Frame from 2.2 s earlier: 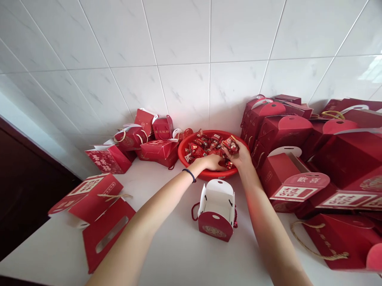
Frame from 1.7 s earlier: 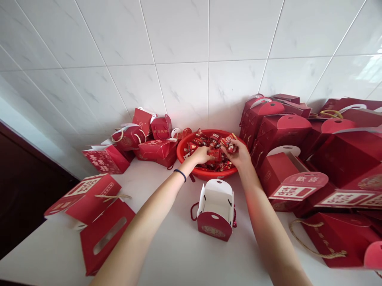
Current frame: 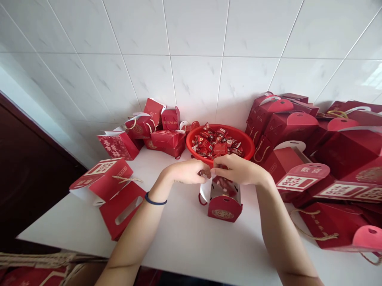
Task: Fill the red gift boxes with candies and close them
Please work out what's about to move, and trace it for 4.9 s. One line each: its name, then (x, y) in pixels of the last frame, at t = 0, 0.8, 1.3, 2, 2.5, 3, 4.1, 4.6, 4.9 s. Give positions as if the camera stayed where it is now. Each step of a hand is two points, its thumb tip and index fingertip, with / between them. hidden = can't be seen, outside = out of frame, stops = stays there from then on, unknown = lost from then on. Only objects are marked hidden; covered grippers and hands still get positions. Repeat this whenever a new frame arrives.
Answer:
red gift box with round gold emblem: (224, 201) (225, 199) (224, 198) (225, 198) (226, 196) (235, 202) (328, 203) (323, 143) (317, 144)
left hand: (201, 181)/(210, 182) (221, 188)/(221, 181) (220, 177)/(220, 171) (226, 192)/(219, 189) (226, 192)/(219, 189) (239, 192)/(232, 192) (286, 181)/(282, 177) (300, 162)/(294, 152) (293, 161)/(285, 147)
right hand: (213, 169)/(219, 177) (239, 198)/(237, 190) (236, 199)/(238, 203) (237, 187)/(239, 182) (222, 203)/(234, 174) (239, 213)/(239, 186) (370, 227)/(370, 177) (329, 137)/(355, 116) (314, 133)/(336, 123)

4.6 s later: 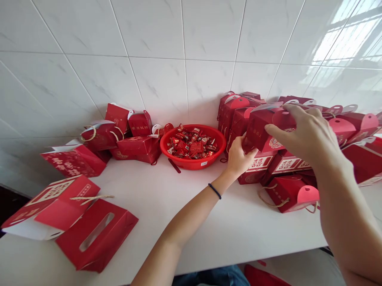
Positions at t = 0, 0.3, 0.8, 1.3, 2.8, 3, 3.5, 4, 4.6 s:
red gift box with round gold emblem: (269, 131) (265, 132) (261, 134) (266, 134) stops
red gift box with oval window: (97, 234) (97, 234) (97, 234) (97, 234) (97, 234) (101, 238) (163, 218) (173, 222) (186, 200)
left hand: (256, 149)/(251, 142) (253, 149)/(245, 138) (261, 157)/(245, 140) (261, 155)/(244, 133) (118, 207)/(128, 192) (118, 218)/(119, 193) (154, 196)/(148, 187) (164, 202)/(152, 200) (193, 179)/(189, 186)
right hand: (267, 126)/(282, 108) (259, 124)/(273, 115) (252, 133)/(265, 120) (298, 156)/(313, 142) (217, 190)/(216, 190) (211, 194)/(209, 194) (191, 203)/(191, 199) (193, 203)/(194, 206) (197, 204)/(193, 183)

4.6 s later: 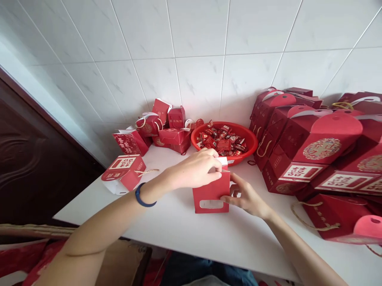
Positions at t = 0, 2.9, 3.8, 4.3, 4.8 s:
red gift box with oval window: (211, 189) (213, 180) stops
right hand: (221, 197)/(218, 176) (230, 149)/(229, 148) (229, 141)/(230, 139) (230, 138)/(229, 135) (229, 136)/(233, 133)

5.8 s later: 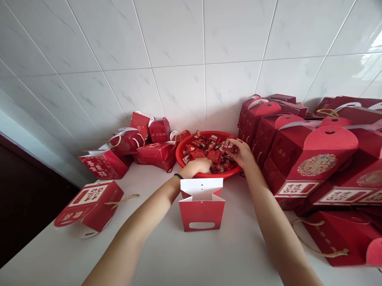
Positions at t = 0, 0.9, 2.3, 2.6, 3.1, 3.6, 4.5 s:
handful of red wrapped candies: (230, 146) (234, 144) (225, 147) (212, 165) (209, 169) (200, 185) (196, 226)
left hand: (210, 176)/(211, 177) (220, 159)/(217, 164) (191, 183)/(197, 187) (194, 192)/(201, 181) (196, 190)/(201, 183) (196, 195)/(201, 183) (196, 194)/(203, 179)
right hand: (228, 140)/(230, 139) (234, 135)/(234, 138) (222, 145)/(220, 140) (209, 172)/(205, 166) (203, 175)/(199, 171) (193, 181)/(194, 181) (202, 166)/(200, 160)

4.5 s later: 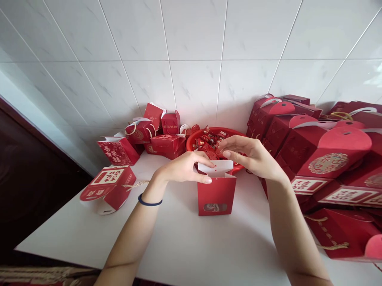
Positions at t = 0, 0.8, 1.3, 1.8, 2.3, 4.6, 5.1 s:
red gift box with oval window: (215, 191) (214, 190) (215, 190) (214, 189) (215, 190) (342, 88) (327, 107)
left hand: (211, 181)/(217, 168) (209, 170)/(216, 171) (213, 176)/(213, 176) (211, 178)/(213, 171) (208, 176)/(198, 180) (211, 165)/(213, 168) (213, 165)/(214, 167)
right hand: (223, 153)/(219, 149) (225, 177)/(222, 172) (225, 179)/(223, 169) (227, 176)/(223, 173) (228, 179)/(225, 180) (352, 65)/(357, 73) (335, 83)/(349, 85)

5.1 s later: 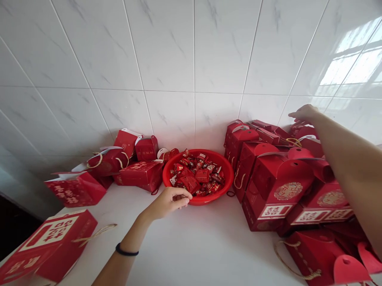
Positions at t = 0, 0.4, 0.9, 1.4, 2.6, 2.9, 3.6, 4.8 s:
red gift box with white double-happiness label: (53, 245) (53, 245) (53, 245) (63, 245) (158, 204) (154, 234) (189, 242) (196, 231)
left hand: (189, 201)/(192, 202) (189, 201)/(192, 202) (185, 208)/(189, 205) (67, 226)/(40, 224) (140, 219)/(138, 204) (145, 239)/(159, 230) (180, 249)/(188, 242) (196, 254)/(189, 207)
right hand: (284, 117)/(294, 120) (281, 111)/(289, 115) (243, 119)/(245, 125) (202, 261)/(194, 250) (182, 246)/(178, 246) (183, 222)/(177, 211) (205, 236)/(200, 234) (214, 243)/(209, 216)

